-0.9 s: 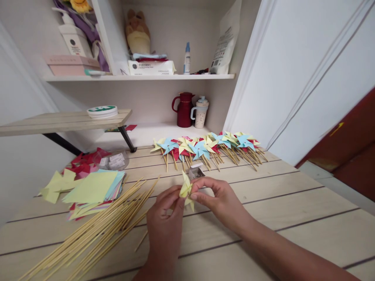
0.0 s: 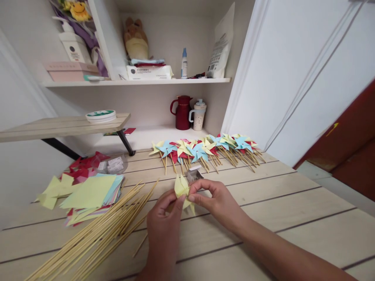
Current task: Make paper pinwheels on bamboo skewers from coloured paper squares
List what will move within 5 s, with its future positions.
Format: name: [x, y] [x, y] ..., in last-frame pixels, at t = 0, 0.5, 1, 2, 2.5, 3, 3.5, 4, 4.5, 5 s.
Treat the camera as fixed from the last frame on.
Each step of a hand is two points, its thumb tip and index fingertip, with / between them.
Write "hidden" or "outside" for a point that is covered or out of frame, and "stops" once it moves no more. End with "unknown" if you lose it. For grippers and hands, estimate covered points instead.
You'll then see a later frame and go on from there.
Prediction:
yellow paper pinwheel: [183, 190] [185, 192] [189, 194] [193, 201] [191, 197] [193, 205] [184, 198] [180, 189] stops
left hand: [184, 196]/[185, 192] [182, 197]/[184, 192] [179, 201]/[188, 194] [178, 203]/[190, 196] [179, 203]/[184, 191] [176, 204]/[184, 203] [177, 196]/[181, 197] [177, 189]/[175, 187] [179, 189]/[177, 188] [179, 190]/[178, 192]
right hand: [189, 196]/[192, 198] [190, 197]/[196, 183] [193, 195]/[186, 172] [204, 198]/[195, 199] [197, 197]/[194, 199] [199, 198]/[195, 201] [189, 193]/[188, 195] [195, 184]/[193, 167] [183, 203]/[180, 193] [185, 200]/[180, 188]

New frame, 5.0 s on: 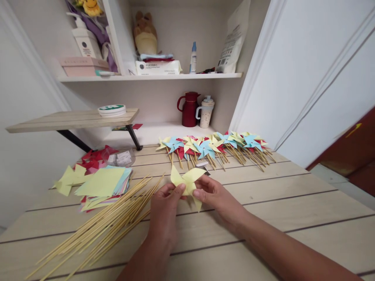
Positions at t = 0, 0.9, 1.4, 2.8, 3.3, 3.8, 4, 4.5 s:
yellow paper pinwheel: [188, 183] [197, 181] [197, 181] [198, 180] [199, 189] [196, 192] [195, 192] [192, 190]
left hand: [186, 184]/[185, 186] [182, 177]/[187, 174] [198, 193]/[190, 178] [179, 179]/[181, 175] [196, 188]/[194, 183] [197, 190]/[196, 189] [198, 192]/[196, 192] [194, 191]/[193, 190]
right hand: [193, 193]/[188, 181] [201, 180]/[204, 187] [204, 174]/[200, 179] [202, 183]/[201, 187] [199, 186]/[198, 185] [196, 193]/[194, 187] [195, 197]/[194, 191] [195, 198]/[192, 185]

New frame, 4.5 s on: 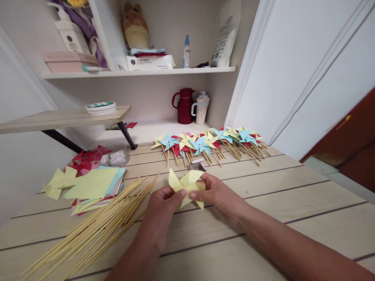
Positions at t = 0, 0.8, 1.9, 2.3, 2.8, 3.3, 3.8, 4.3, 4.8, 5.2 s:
yellow paper pinwheel: [187, 187] [187, 187] [183, 189] [184, 188] [179, 185] [186, 190] [189, 191] [193, 179] [187, 187] [187, 187]
left hand: [188, 189]/[188, 187] [188, 187]/[190, 185] [185, 189]/[185, 190] [187, 190]/[188, 191] [181, 186]/[182, 186] [189, 191]/[189, 193] [192, 194]/[191, 192] [164, 176]/[166, 174] [189, 189]/[188, 182] [186, 189]/[186, 191]
right hand: [189, 196]/[187, 182] [189, 197]/[186, 184] [188, 189]/[189, 191] [187, 190]/[192, 192] [193, 181]/[191, 172] [187, 194]/[194, 196] [188, 191]/[196, 194] [196, 178]/[202, 181] [189, 186]/[196, 190] [189, 187]/[191, 183]

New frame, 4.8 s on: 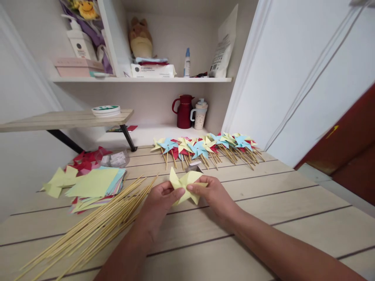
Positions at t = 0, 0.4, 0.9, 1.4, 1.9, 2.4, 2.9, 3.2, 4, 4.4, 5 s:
yellow paper pinwheel: [186, 187] [185, 186] [182, 185] [180, 184] [183, 186] [192, 193] [190, 192] [192, 193] [177, 183] [179, 186] [182, 187]
left hand: [187, 188]/[186, 182] [184, 188]/[184, 191] [182, 188]/[182, 191] [181, 186]/[180, 191] [184, 188]/[184, 193] [188, 194]/[187, 201] [191, 194]/[189, 201] [191, 193]/[192, 197] [176, 182]/[176, 182] [180, 184]/[181, 184] [182, 184]/[182, 184]
right hand: [188, 186]/[194, 190] [187, 186]/[189, 183] [190, 182]/[190, 184] [186, 187]/[186, 184] [190, 179]/[194, 186] [195, 175]/[190, 179] [190, 187]/[190, 187] [190, 187]/[190, 187] [191, 183]/[191, 182] [187, 195]/[186, 188] [186, 188]/[190, 192]

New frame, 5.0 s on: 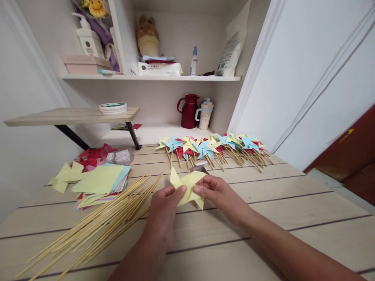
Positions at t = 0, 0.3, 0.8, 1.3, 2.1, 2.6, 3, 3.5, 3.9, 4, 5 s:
left hand: [188, 184]/[188, 184] [184, 184]/[184, 185] [192, 189]/[190, 187] [190, 188]/[191, 188] [187, 185]/[185, 185] [184, 182]/[184, 180] [186, 184]/[188, 184] [191, 187]/[192, 185] [191, 187]/[192, 185] [192, 187]/[194, 185] [194, 184]/[197, 187]
right hand: [193, 188]/[196, 192] [195, 191]/[194, 186] [193, 199]/[192, 195] [194, 193]/[197, 196] [195, 190]/[191, 189] [197, 180]/[193, 185] [192, 191]/[197, 193] [191, 194]/[201, 196] [191, 188]/[200, 197] [193, 186]/[197, 195] [194, 187]/[198, 193]

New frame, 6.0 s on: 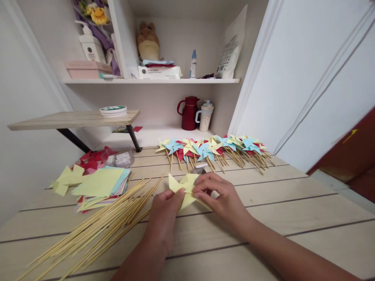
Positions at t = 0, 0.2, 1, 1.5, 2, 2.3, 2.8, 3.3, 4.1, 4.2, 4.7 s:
yellow paper pinwheel: [185, 190] [187, 188] [114, 129] [87, 163] [104, 188] [104, 197] [110, 205] [192, 206] [189, 197] [195, 207] [194, 184]
left hand: [188, 188]/[189, 190] [184, 184]/[184, 187] [111, 141]/[106, 140] [84, 171]/[84, 170] [101, 192]/[106, 188] [102, 202]/[105, 197] [107, 209]/[112, 205] [190, 203]/[187, 207] [190, 195]/[189, 195] [194, 200]/[193, 202] [177, 184]/[178, 174]
right hand: [195, 192]/[195, 196] [202, 182]/[197, 185] [177, 246]/[174, 251] [169, 241]/[158, 242] [157, 199]/[154, 198] [157, 189]/[154, 194] [157, 192]/[156, 196] [213, 199]/[211, 203] [196, 186]/[191, 177] [196, 190]/[192, 183] [205, 175]/[204, 179]

